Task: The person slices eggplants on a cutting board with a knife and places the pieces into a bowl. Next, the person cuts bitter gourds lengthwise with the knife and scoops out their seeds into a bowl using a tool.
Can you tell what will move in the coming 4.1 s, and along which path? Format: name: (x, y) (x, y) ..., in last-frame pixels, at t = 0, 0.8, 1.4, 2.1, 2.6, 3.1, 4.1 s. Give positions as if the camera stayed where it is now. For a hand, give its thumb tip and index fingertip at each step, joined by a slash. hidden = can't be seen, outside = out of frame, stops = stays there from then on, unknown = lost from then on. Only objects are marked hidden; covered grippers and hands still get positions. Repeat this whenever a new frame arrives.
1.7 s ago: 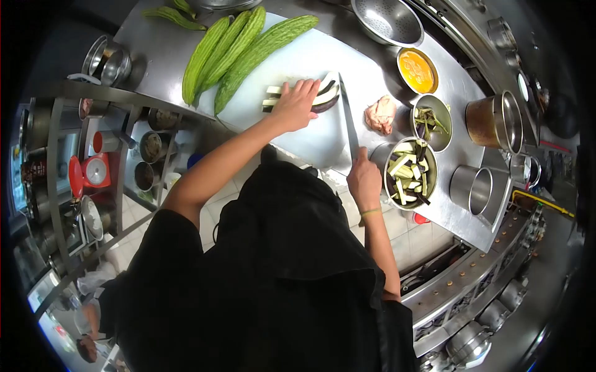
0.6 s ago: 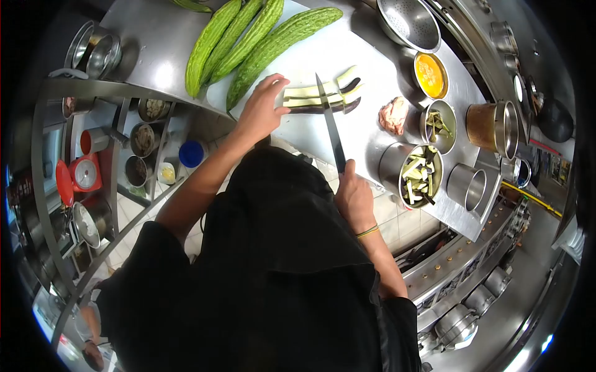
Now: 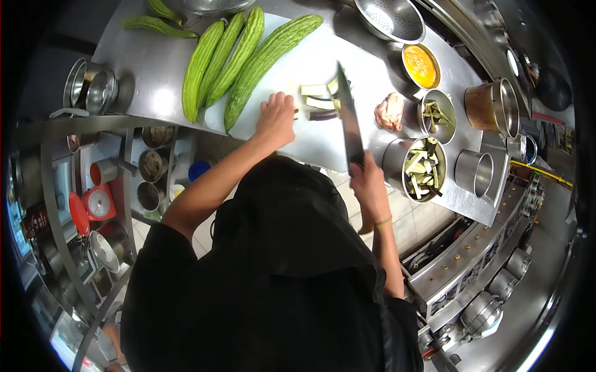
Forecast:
knife with orange handle: (353, 139) (365, 173) (361, 148) (446, 211) (363, 144) (328, 107) (328, 107)
bunch of eggplant strips: (319, 100) (347, 91) (379, 107) (431, 170) hidden hidden hidden
steel bowl of eggplant pieces: (419, 169) (419, 169) (419, 169) (419, 169) (419, 169) (419, 169) (411, 214)
left hand: (285, 120)/(290, 104) (340, 81)/(344, 53) (372, 123)/(376, 95) (426, 187)/(441, 174) (265, 75)/(266, 49) (253, 78)/(261, 49) (231, 246)/(223, 235)
right hand: (354, 167)/(361, 156) (366, 198)/(370, 192) (366, 171)/(372, 167) (429, 231)/(432, 227) (370, 180)/(373, 167) (369, 160)/(386, 154) (417, 238)/(418, 228)

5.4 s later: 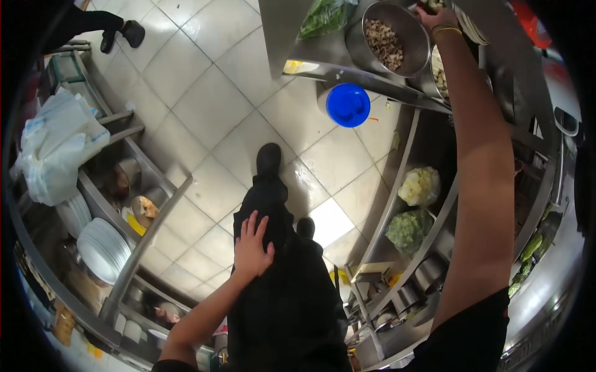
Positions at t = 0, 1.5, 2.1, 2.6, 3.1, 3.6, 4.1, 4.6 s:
knife with orange handle: hidden (455, 338) (448, 342) (447, 343) (455, 348) (441, 345) (443, 338) (424, 358)
large bitter gourd: hidden (500, 279) (488, 303) (501, 317) (495, 321) (494, 316) (496, 308) (499, 299)
left hand: (269, 247)/(265, 219) (504, 301)/(507, 288) (488, 320)/(491, 318) (511, 330)/(500, 332) (504, 336)/(495, 333) (504, 331)/(494, 330) (501, 328)/(498, 320) (492, 323)/(503, 315)
right hand: (418, 13)/(419, 10) (448, 361)/(445, 355) (446, 357)/(444, 356) (443, 356)/(442, 357) (450, 366)/(446, 367) (441, 358)/(439, 356) (439, 350)/(443, 349) outside/(423, 367)

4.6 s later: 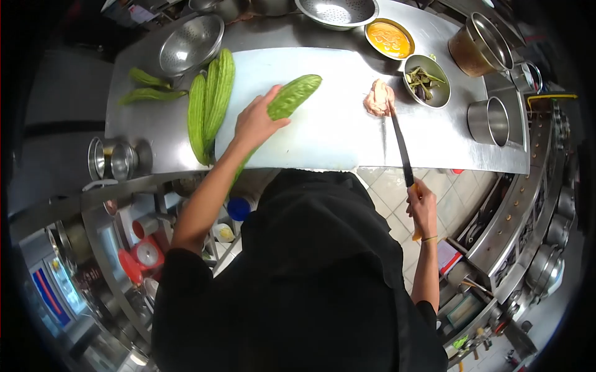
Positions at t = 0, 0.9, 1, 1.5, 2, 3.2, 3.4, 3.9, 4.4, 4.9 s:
knife with orange handle: (406, 166) (361, 144) (358, 136) (350, 127) (358, 153) (379, 147) (378, 151) (344, 121) (341, 112) (328, 111)
large bitter gourd: (261, 123) (272, 128) (272, 126) (272, 126) (250, 134) (289, 86) (288, 116) (293, 113) stops
left hand: (286, 122)/(278, 86) (297, 126)/(298, 96) (298, 126)/(296, 97) (293, 113)/(281, 82) (236, 139)/(222, 132) (304, 95)/(313, 63) (307, 118)/(315, 92) (305, 104)/(306, 90) (301, 99)/(303, 86) (295, 98)/(294, 84)
right hand: (411, 189)/(409, 180) (374, 173)/(374, 160) (369, 165)/(374, 158) (360, 141)/(362, 134) (369, 184)/(374, 176) (382, 163)/(381, 158) (382, 160)/(376, 158) (347, 116)/(349, 121) (338, 110)/(338, 113) (325, 109)/(322, 111)

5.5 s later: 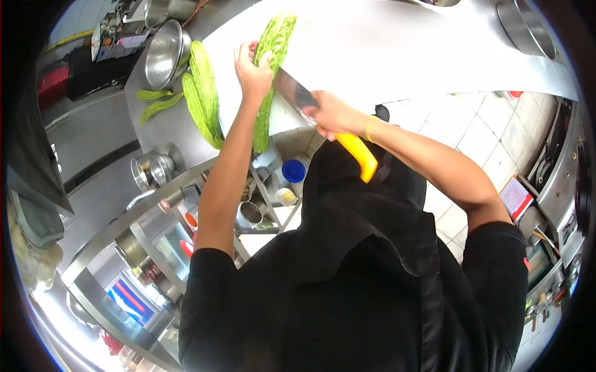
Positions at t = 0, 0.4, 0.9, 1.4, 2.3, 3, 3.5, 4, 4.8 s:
knife with orange handle: (305, 104) (296, 112) (297, 121) (269, 131) (367, 179) (461, 137) (367, 66) (339, 53) (338, 66)
large bitter gourd: (266, 79) (281, 88) (266, 73) (267, 74) (300, 32) (352, 20) stops
medium bitter gourd: (206, 84) (206, 84) (206, 84) (206, 84) (206, 84) (206, 84) (266, 91) (255, 88) (238, 95)
left hand: (268, 56)/(259, 45) (288, 63)/(280, 51) (266, 70)/(260, 44) (279, 75)/(267, 45) (314, 41)/(271, 24) (237, 49)/(200, 46) (272, 105)/(270, 73) (270, 91)/(258, 59) (232, 105)/(225, 93)
right hand: (303, 108)/(305, 111) (292, 117)/(298, 118) (291, 123)/(296, 122) (266, 137)/(271, 138) (370, 207)/(372, 203) (459, 167)/(460, 161) (400, 98)/(398, 81) (367, 69)/(360, 52) (364, 92)/(364, 77)

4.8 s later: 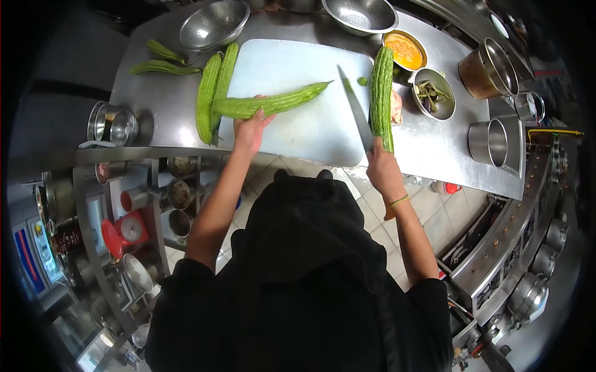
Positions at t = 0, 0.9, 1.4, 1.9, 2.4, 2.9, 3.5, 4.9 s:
knife with orange handle: (363, 127) (345, 119) (336, 101) (318, 99) (299, 96) (285, 118) (259, 119) (382, 188)
medium bitter gourd: (270, 104) (281, 84) (281, 78) (281, 77) (280, 80) (279, 78) (278, 81) (324, 61)
left hand: (261, 109)/(259, 96) (282, 91)/(282, 78) (281, 83)/(283, 72) (280, 80)/(280, 72) (270, 83)/(275, 75) (266, 84)/(265, 78) (266, 84)/(264, 79) (326, 52)/(318, 45)
right hand: (372, 152)/(376, 143) (347, 121)/(346, 125) (331, 99)/(330, 102) (313, 97)/(311, 99) (295, 93)/(295, 97) (279, 120)/(281, 123) (255, 122)/(254, 128) (393, 209)/(395, 202)

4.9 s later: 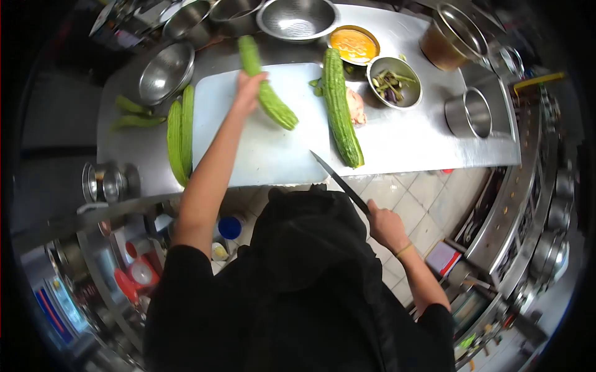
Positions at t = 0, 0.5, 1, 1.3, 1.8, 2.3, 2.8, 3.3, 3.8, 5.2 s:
knife with orange handle: (354, 197) (320, 179) (333, 152) (293, 150) (312, 145) (289, 152) (299, 146) (281, 130) (259, 157) (270, 180)
medium bitter gourd: (262, 87) (309, 106) stops
slender bitter gourd: (187, 126) (187, 126) (182, 136) (216, 153) (184, 132) (224, 152) (226, 147) (226, 141) (225, 143) (207, 102)
left hand: (268, 74)/(260, 69) (195, 107)/(183, 99) (197, 126)/(185, 115) (240, 151)/(238, 134) (195, 124)/(196, 109) (217, 156)/(217, 149) (227, 147)/(225, 136) (230, 144)/(227, 134) (229, 142)/(227, 133) (222, 92)/(215, 84)
right hand: (370, 216)/(371, 208) (335, 200)/(335, 188) (335, 163)/(338, 153) (308, 171)/(310, 165) (313, 156)/(317, 151) (302, 176)/(303, 163) (298, 149)/(298, 152) (276, 133)/(277, 136) (256, 162)/(257, 165) (286, 203)/(287, 194)

